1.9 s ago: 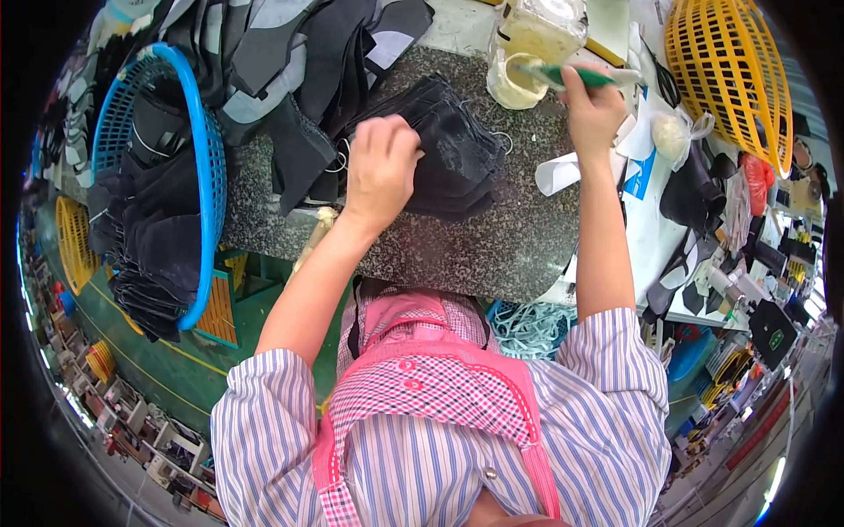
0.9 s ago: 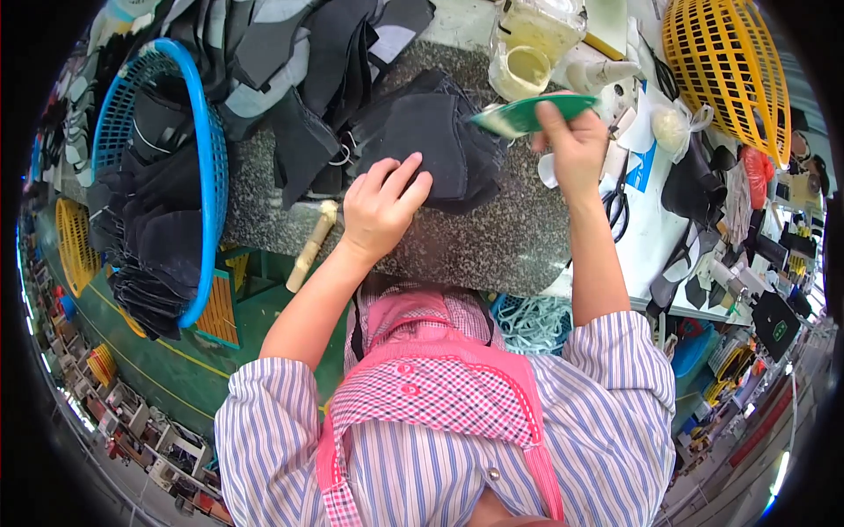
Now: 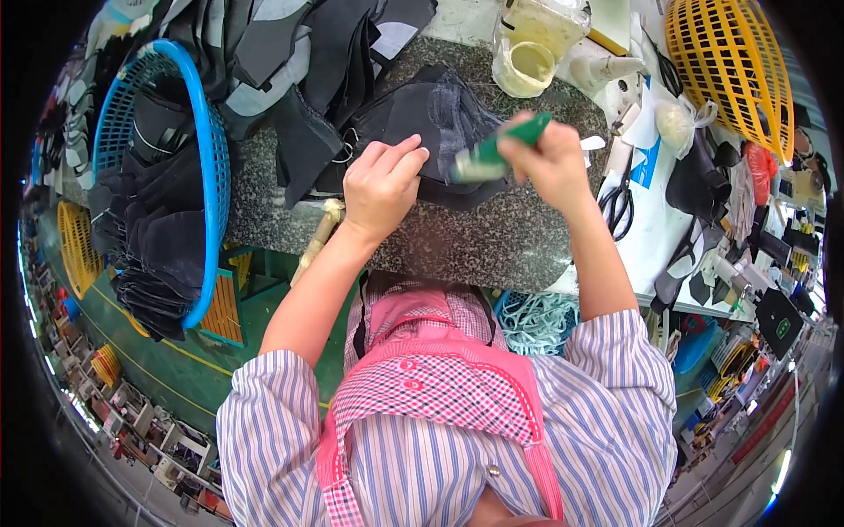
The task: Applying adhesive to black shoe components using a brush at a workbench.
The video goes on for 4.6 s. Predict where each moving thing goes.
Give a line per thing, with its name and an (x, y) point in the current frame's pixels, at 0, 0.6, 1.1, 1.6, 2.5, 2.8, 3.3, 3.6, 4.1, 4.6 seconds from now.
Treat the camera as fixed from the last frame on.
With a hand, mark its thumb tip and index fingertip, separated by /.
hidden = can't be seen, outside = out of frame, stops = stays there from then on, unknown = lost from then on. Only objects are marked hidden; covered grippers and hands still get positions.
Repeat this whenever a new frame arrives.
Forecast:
green glue brush: (498, 149) (562, 80) (545, 157) (595, 72) (502, 182) (576, 126) (509, 139) (525, 182) (553, 176) (533, 157)
black shoe piece: (415, 136) (298, 113) (314, 134) stops
black shoe piece: hidden (436, 145) (443, 141) (451, 168) (299, 146) (411, 129) (420, 153) (430, 159) (434, 119) (404, 92)
left hand: (408, 166)/(421, 155) (277, 120)/(266, 99) (430, 182)/(415, 125) (426, 191)/(421, 164) (293, 117)/(288, 83) (406, 170)/(414, 160) (434, 202)/(438, 197) (436, 204)/(434, 202) (453, 180)/(450, 184) (380, 115)/(365, 111)
right hand: (515, 141)/(514, 143) (568, 65)/(565, 75) (551, 149)/(542, 144) (600, 68)/(593, 75) (489, 161)/(486, 169) (600, 108)/(583, 100) (521, 133)/(519, 125) (537, 171)/(533, 162) (566, 179)/(564, 172) (551, 150)/(544, 135)

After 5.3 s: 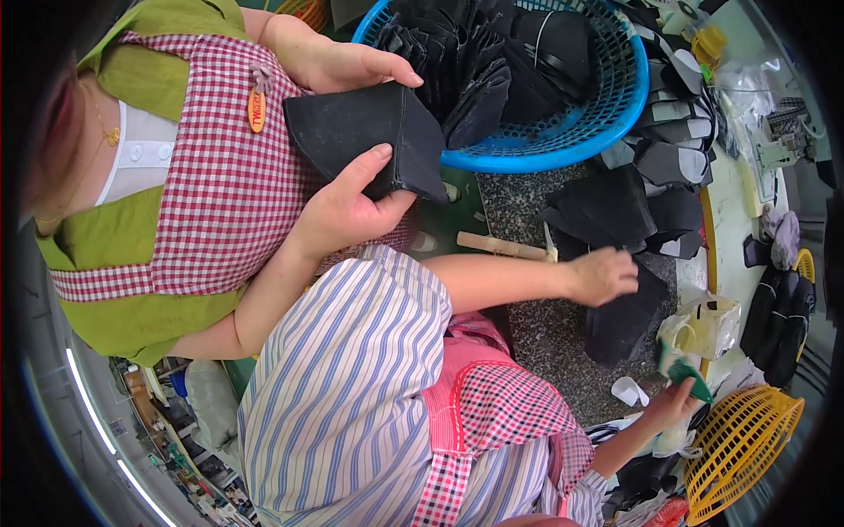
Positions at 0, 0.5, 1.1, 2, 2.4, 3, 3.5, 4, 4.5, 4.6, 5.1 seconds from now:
green glue brush: (683, 373) (700, 375) (704, 357) (698, 371) (693, 349) (686, 377) (705, 362) (708, 378) (711, 374) (693, 381) (704, 395)
black shoe piece: (625, 316) (625, 316) (625, 316) (625, 316) (625, 316) (628, 317) (629, 329) (662, 317) (685, 325) (683, 322) (688, 334)
left hand: (617, 296)/(631, 287) (607, 318)/(622, 304) (608, 306)/(622, 298) (605, 317)/(615, 311) (581, 352)/(588, 338) (647, 303)/(648, 298) (649, 308)/(654, 304) (666, 295)/(675, 284) (654, 327)/(664, 339) (653, 326)/(664, 338) (649, 336)/(657, 347)
right hand: (694, 381)/(696, 374) (709, 382)/(708, 377) (714, 368)/(711, 363) (705, 377)/(701, 373) (697, 353)/(694, 353) (687, 381)/(687, 375) (707, 362)/(709, 356) (712, 384)/(713, 378) (711, 386)/(714, 376) (700, 388)/(702, 378) (707, 405)/(709, 398)

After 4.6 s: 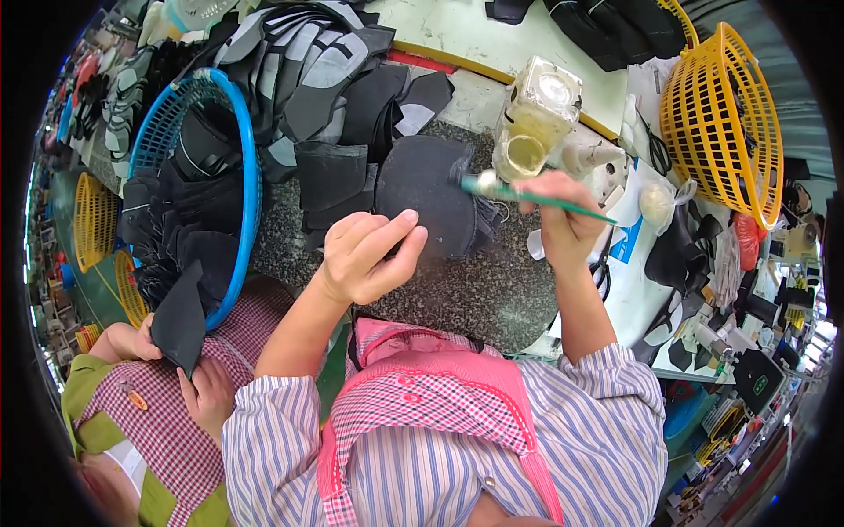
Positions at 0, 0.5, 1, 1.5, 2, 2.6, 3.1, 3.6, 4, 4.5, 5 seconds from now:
green glue brush: (534, 198) (558, 197) (544, 131) (535, 242) (528, 202) (589, 158) (542, 142) (552, 155) (492, 161) (498, 198) (495, 214)
black shoe piece: (425, 192) (435, 196) (431, 201) (424, 171) (412, 167) (342, 169) stops
black shoe piece: hidden hidden hidden hidden hidden (450, 200) (440, 200) (398, 153) (428, 198) stops
left hand: (408, 234)/(419, 233) (413, 246)/(423, 248) (409, 255)/(419, 258) (408, 224)/(417, 221) (398, 210)/(407, 202) (446, 222)/(431, 184) (429, 239)/(423, 228) (364, 189)/(379, 158) (430, 239)/(441, 219) (426, 238)/(439, 219) (424, 233)/(439, 213)
right hand: (552, 192)/(542, 181) (579, 197)/(571, 190) (559, 128)/(552, 128) (556, 223)/(540, 210) (537, 201)/(528, 193) (590, 156)/(588, 155) (562, 142)/(558, 137) (579, 156)/(572, 154) (500, 159)/(499, 159) (496, 199)/(494, 195) (499, 214)/(497, 213)

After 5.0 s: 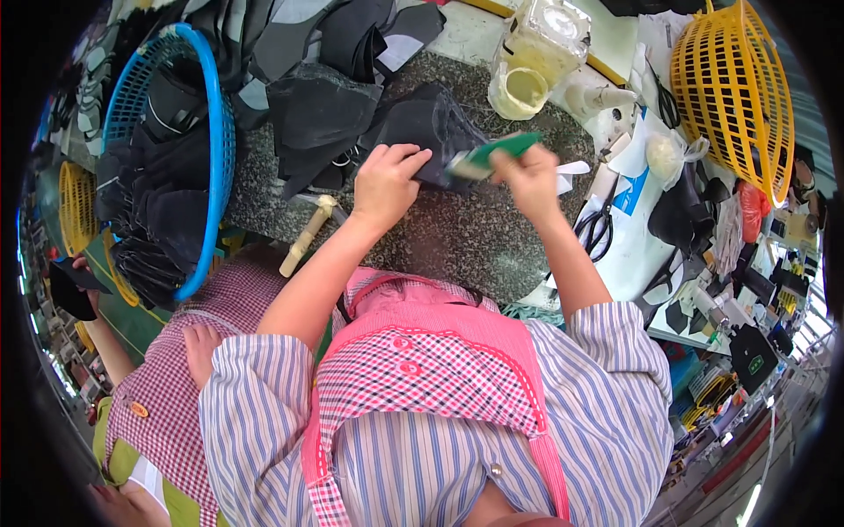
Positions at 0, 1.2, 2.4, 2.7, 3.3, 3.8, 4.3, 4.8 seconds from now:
green glue brush: (492, 155) (593, 89) (530, 130) (587, 70) (513, 122) (511, 102) (513, 129) (550, 93)
black shoe piece: (419, 136) (443, 137) (405, 115) (348, 111) (358, 117) (353, 114) (356, 111) (367, 106)
left hand: (413, 176)/(429, 154) (450, 149)/(426, 139) (413, 145)/(404, 132) (389, 154)/(382, 153) (382, 184)/(396, 155) (377, 164)/(386, 141) (382, 160)/(391, 133) (388, 150)/(395, 129)
right hand: (497, 156)/(495, 155) (601, 93)/(598, 88) (544, 110)/(528, 113) (579, 93)/(595, 73) (517, 120)/(508, 107) (503, 102)/(500, 87) (494, 118)/(490, 101) (539, 107)/(532, 97)

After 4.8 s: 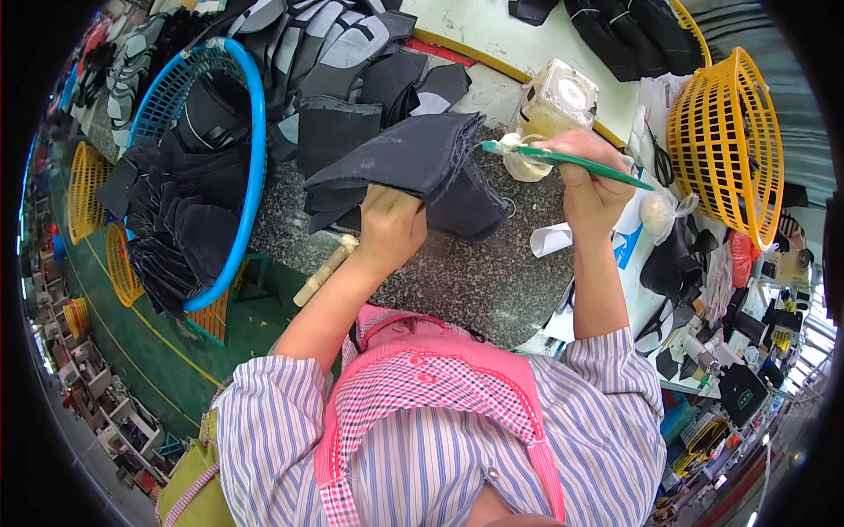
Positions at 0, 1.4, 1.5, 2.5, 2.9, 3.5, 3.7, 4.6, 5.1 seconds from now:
green glue brush: (561, 159) (541, 183) (540, 127) (507, 158) (535, 132) (547, 130) (549, 193) (582, 154) (529, 215)
black shoe piece: (402, 155) (387, 153) (379, 148) (418, 143) (431, 163) (434, 154) (436, 167) (262, 165) (354, 140)
black shoe piece: hidden hidden hidden hidden hidden hidden hidden (534, 133) (468, 220)
left hand: (416, 198)/(424, 179) (423, 209)/(430, 196) (421, 212)/(428, 198) (420, 198)/(423, 186) (415, 165)/(413, 152) (431, 152)/(433, 141) (426, 163)/(429, 154) (226, 166)/(224, 150) (452, 227)/(459, 173)
right hand: (551, 171)/(546, 163) (537, 160)/(531, 163) (542, 126)/(536, 125) (507, 158)/(490, 152) (549, 123)/(530, 118) (533, 133)/(525, 127) (553, 195)/(547, 186) (565, 134)/(571, 149) (507, 226)/(522, 218)

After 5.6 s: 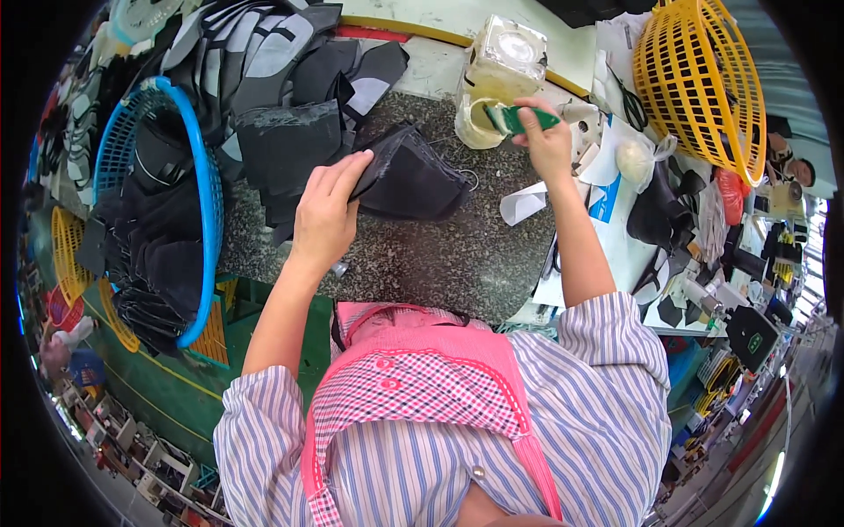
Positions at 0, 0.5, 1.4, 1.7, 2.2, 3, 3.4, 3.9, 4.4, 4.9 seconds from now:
green glue brush: (520, 119) (534, 139) (457, 171) (514, 117) (477, 126) (483, 201) (478, 204) (552, 113) (454, 137) (462, 199)
black shoe piece: (409, 178) (396, 171) (399, 169) (319, 128) (292, 135) stops
black shoe piece: hidden hidden hidden (403, 175) (403, 175) (419, 186) (386, 210) (322, 138) (389, 180) (389, 180)
left hand: (356, 203)/(373, 155) (391, 213)/(400, 180) (389, 205)/(402, 189) (306, 132)/(296, 112) (376, 163)/(368, 127) (394, 198)/(380, 189) (354, 204)/(358, 182) (311, 160)/(294, 156) (401, 222)/(406, 214) (394, 226)/(400, 214)
right hand: (524, 108)/(515, 106) (534, 138)/(531, 129) (454, 173)/(457, 172) (514, 123)/(518, 115) (481, 121)/(473, 118) (477, 206)/(456, 192) (473, 206)/(452, 194) (552, 108)/(548, 111) (454, 136)/(453, 130) (465, 200)/(463, 196)

